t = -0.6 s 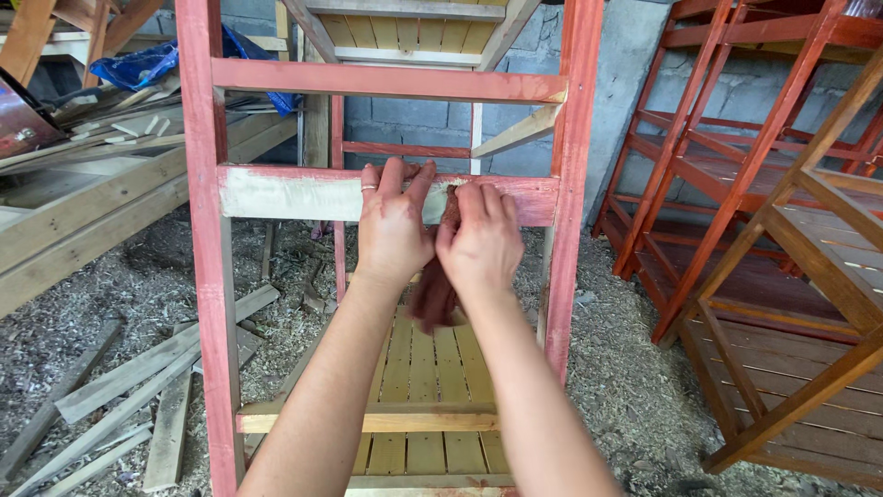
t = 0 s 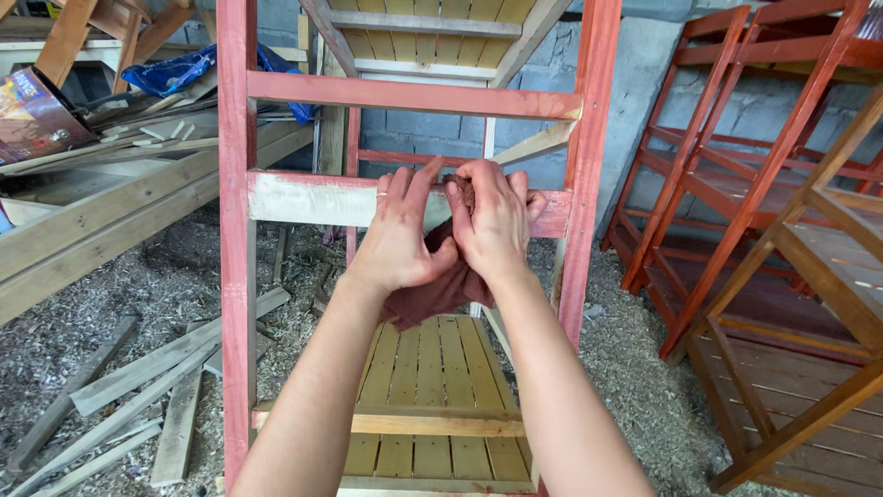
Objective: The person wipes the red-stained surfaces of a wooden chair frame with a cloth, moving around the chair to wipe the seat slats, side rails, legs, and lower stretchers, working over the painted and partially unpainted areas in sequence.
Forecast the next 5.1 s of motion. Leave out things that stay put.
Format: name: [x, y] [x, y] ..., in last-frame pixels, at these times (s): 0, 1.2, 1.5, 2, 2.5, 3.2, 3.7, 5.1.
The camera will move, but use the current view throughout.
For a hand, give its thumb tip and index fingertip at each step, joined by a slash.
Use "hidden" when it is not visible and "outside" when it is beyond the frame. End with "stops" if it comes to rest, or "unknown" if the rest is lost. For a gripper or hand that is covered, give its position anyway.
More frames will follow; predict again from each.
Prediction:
red-stained cloth: [441, 276] [420, 235] [392, 213] [431, 216] [359, 205] [321, 200] [425, 227] [311, 222]
left hand: [448, 244]/[434, 159] [397, 234]/[385, 226] [430, 208]/[394, 180] [424, 241]/[426, 206] [373, 206]/[372, 203] [341, 216]/[326, 203] [413, 231]/[411, 216] [335, 238]/[313, 224]
right hand: [452, 187]/[462, 178] [494, 207]/[492, 196] [485, 213]/[484, 197] [487, 219]/[487, 192] [476, 219]/[483, 187] [484, 216]/[496, 184] [495, 218]/[508, 187] [467, 239]/[488, 206]

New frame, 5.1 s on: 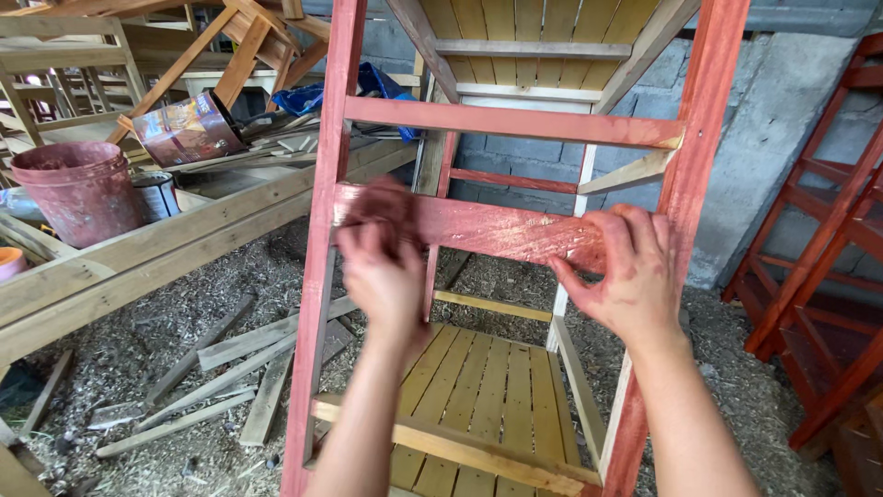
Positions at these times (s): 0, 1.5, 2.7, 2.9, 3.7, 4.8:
red-stained cloth: [384, 221] [350, 229] [351, 246] [340, 238] [355, 230] [393, 280]
left hand: [407, 242]/[385, 224] [364, 232]/[342, 237] [346, 209]/[325, 199] [330, 211]/[305, 207] [378, 219]/[367, 223] [387, 260]/[380, 234]
right hand: [560, 259]/[594, 218] [566, 260]/[593, 226] [554, 267]/[585, 217] [544, 271]/[572, 223] [544, 260]/[571, 213] [566, 259]/[594, 213]

